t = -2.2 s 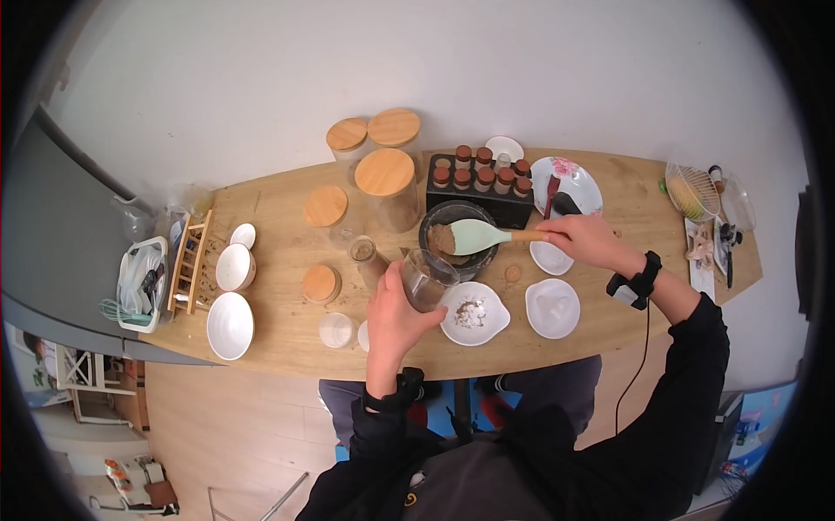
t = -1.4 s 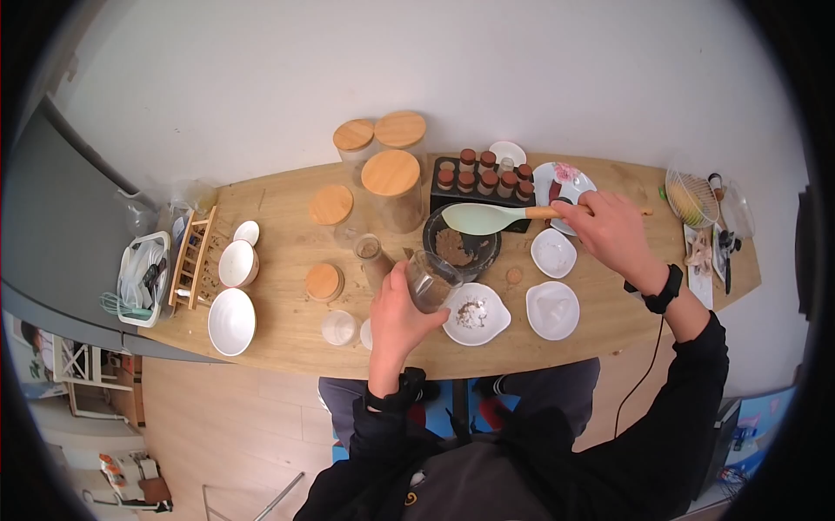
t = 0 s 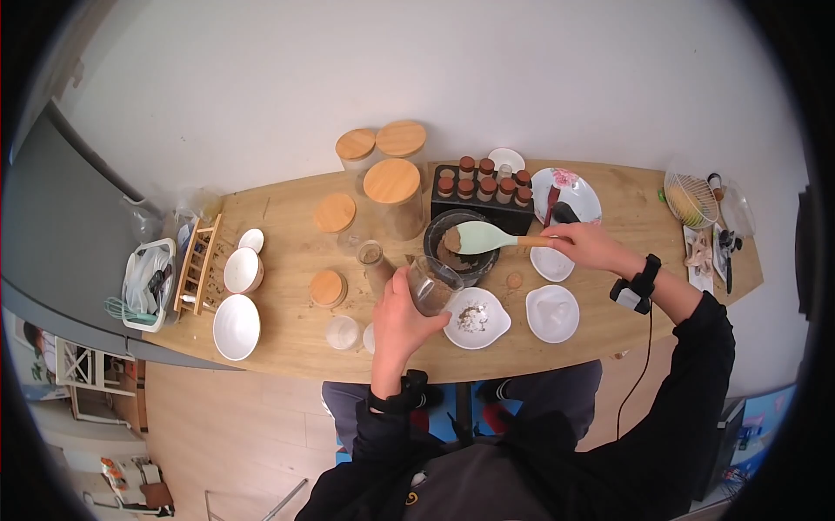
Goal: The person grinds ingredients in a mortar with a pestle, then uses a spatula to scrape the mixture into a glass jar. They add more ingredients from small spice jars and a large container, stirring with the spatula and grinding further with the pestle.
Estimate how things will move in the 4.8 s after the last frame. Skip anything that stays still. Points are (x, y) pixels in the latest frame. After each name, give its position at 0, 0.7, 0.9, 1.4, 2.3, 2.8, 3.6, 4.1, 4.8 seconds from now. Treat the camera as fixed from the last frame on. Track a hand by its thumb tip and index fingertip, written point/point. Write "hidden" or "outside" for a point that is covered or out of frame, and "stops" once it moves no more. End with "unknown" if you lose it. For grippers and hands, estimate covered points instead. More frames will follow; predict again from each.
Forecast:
mint green spatula with wooden handle: (511, 240) (504, 217) (483, 199) (502, 239) (521, 213) (498, 226) (507, 241) (498, 259) (510, 246)
right hand: (551, 243)/(545, 240) (556, 211)/(539, 203) (525, 193)/(507, 187) (541, 226)/(535, 226) (575, 217)/(559, 203) (534, 230)/(532, 223) (539, 224)/(543, 224) (533, 263)/(528, 257) (549, 253)/(541, 244)

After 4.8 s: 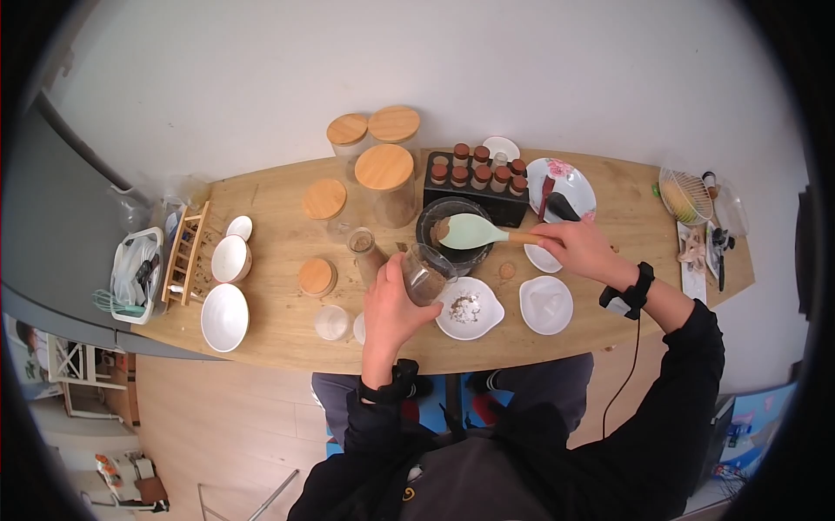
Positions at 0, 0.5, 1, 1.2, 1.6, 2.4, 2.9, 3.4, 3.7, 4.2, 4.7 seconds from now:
mint green spatula with wooden handle: (505, 236) (512, 238) (493, 206) (496, 219) (501, 226) (499, 202) (495, 232) (498, 235) (510, 233) (502, 204) (494, 229)
right hand: (544, 244)/(537, 234) (571, 244)/(555, 232) (537, 196)/(522, 192) (533, 209)/(524, 207) (540, 223)/(531, 218) (548, 198)/(532, 191) (534, 225)/(525, 223) (537, 240)/(529, 231) (554, 241)/(544, 229) (547, 202)/(535, 193) (533, 225)/(524, 223)

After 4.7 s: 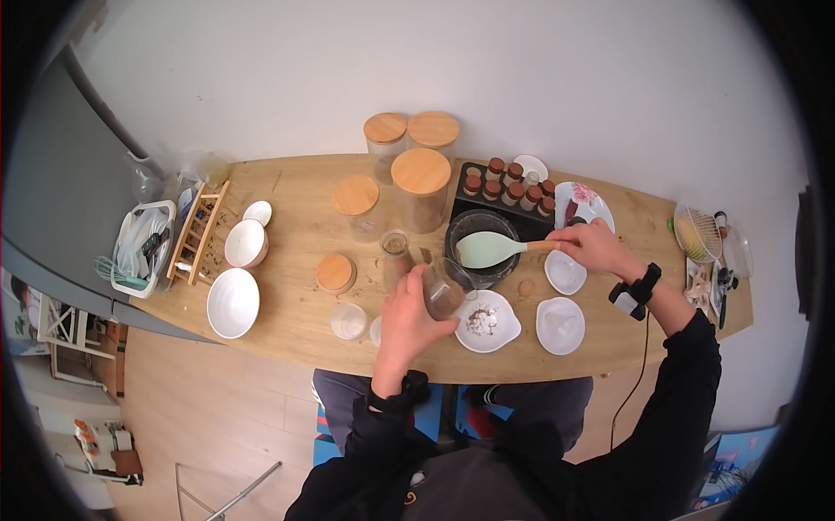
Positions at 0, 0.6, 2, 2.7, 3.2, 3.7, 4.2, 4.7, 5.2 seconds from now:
mint green spatula with wooden handle: (523, 246) (538, 249) (568, 239) (563, 280) (558, 292) (563, 280) (546, 284) (530, 289) (510, 260)
clear glass jar: (444, 288) (450, 286) (454, 291) (459, 301) (457, 304) (457, 303) (456, 302) (450, 298) (449, 297)
left hand: (453, 318)/(423, 266) (458, 317)/(427, 263) (464, 323)/(430, 269) (468, 332)/(436, 279) (466, 332)/(435, 282) (464, 332)/(435, 281) (464, 331)/(435, 281) (460, 327)/(428, 280) (460, 326)/(427, 280)
right hand: (561, 247)/(552, 244) (575, 261)/(565, 249) (599, 258)/(596, 246) (589, 306)/(588, 292) (576, 325)/(578, 307) (579, 316)/(582, 298) (562, 323)/(565, 303) (551, 323)/(554, 304) (537, 288)/(536, 269)

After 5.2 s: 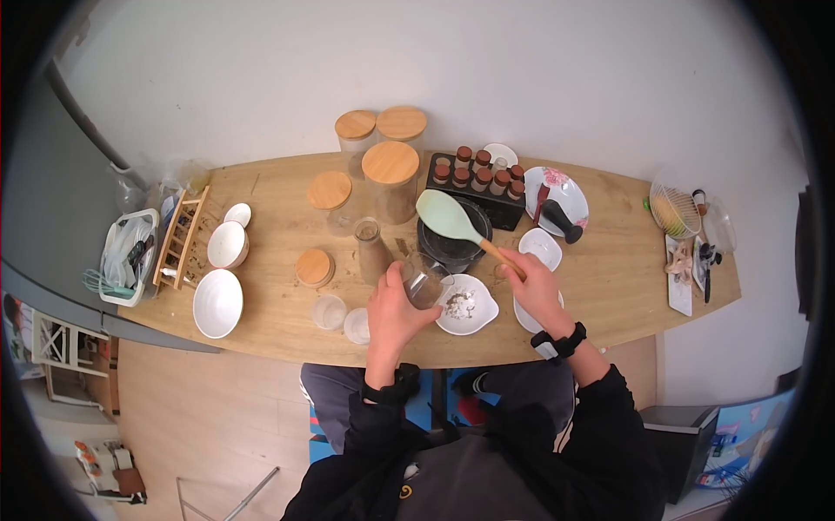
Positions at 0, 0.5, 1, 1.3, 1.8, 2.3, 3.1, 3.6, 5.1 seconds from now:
mint green spatula with wooden handle: (480, 241) (499, 227) (495, 244) (514, 260) (603, 216) (579, 203) (583, 209) stops
clear glass jar: (423, 280) (422, 281) (418, 277) (416, 275) (416, 270) (402, 284) (437, 265) (458, 276) (479, 285)
round wooden jar lid: (314, 267) (314, 267) (314, 267) (314, 267) (314, 267) (314, 267) (314, 267) (314, 267) (299, 256)
left hand: (436, 308)/(400, 265) (436, 310)/(399, 265) (433, 304)/(393, 260) (436, 301)/(392, 256) (449, 290)/(385, 256) (436, 306)/(371, 266) (476, 295)/(412, 245) (475, 314)/(426, 250) (316, 255)/(298, 231)
right hand: (510, 267)/(508, 249) (539, 239)/(529, 228) (527, 262)/(519, 249) (554, 272)/(548, 253) (607, 243)/(609, 231) (583, 225)/(588, 215) (529, 267)/(534, 225) (440, 330)/(467, 249) (460, 317)/(504, 259)

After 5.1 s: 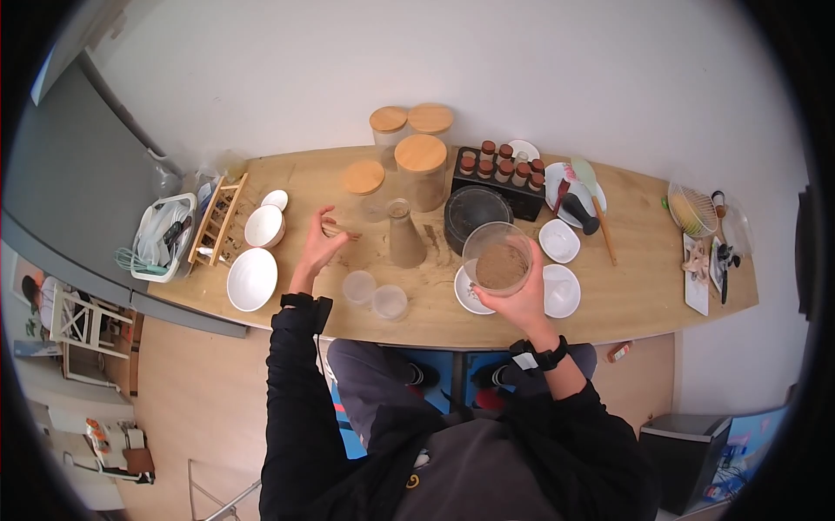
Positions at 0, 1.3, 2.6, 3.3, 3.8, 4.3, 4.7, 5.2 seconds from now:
clear glass jar: (498, 260) (463, 266) (477, 286) (464, 296) (315, 220) (328, 150) (343, 144) (360, 143)
round wooden jar lid: (334, 236) (455, 239) (476, 269) (459, 288) (288, 199) (315, 128) (336, 123) (353, 124)
left hand: (350, 235)/(334, 213) (471, 277)/(449, 238) (485, 301)/(502, 250) (477, 334)/(446, 237) (319, 211)/(269, 175) (334, 134)/(303, 116) (352, 130)/(324, 112) (367, 132)/(342, 112)
right hand: (480, 291)/(521, 237) (444, 303)/(481, 234) (458, 323)/(486, 247) (447, 342)/(476, 257) (460, 323)/(491, 251) (527, 277)/(559, 233) (560, 232)/(584, 205) (555, 236)/(573, 211)

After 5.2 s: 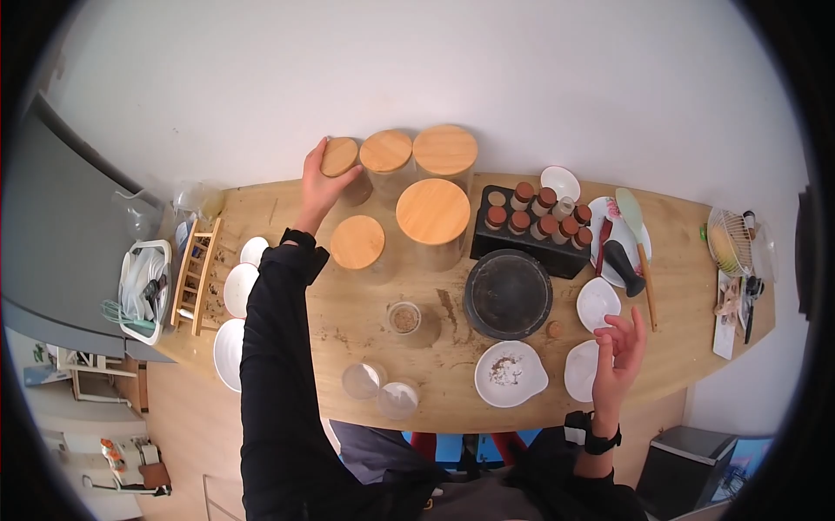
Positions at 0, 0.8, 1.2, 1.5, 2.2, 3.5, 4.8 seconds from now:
small cork stopper: (555, 328) (555, 328) (555, 328) (555, 328) (562, 320) (411, 315) (405, 303)
left hand: (358, 168)/(324, 139) (259, 189)/(260, 175) (431, 341)/(396, 287) (438, 322)/(426, 306) (442, 327)/(439, 314) (441, 322)/(441, 315) (431, 333)/(430, 312)
right hand: (604, 339)/(632, 308) (607, 379)/(629, 349) (613, 423)/(635, 398) (594, 371)/(601, 351) (562, 330)/(562, 317) (420, 350)/(415, 329) (591, 239)/(606, 220)

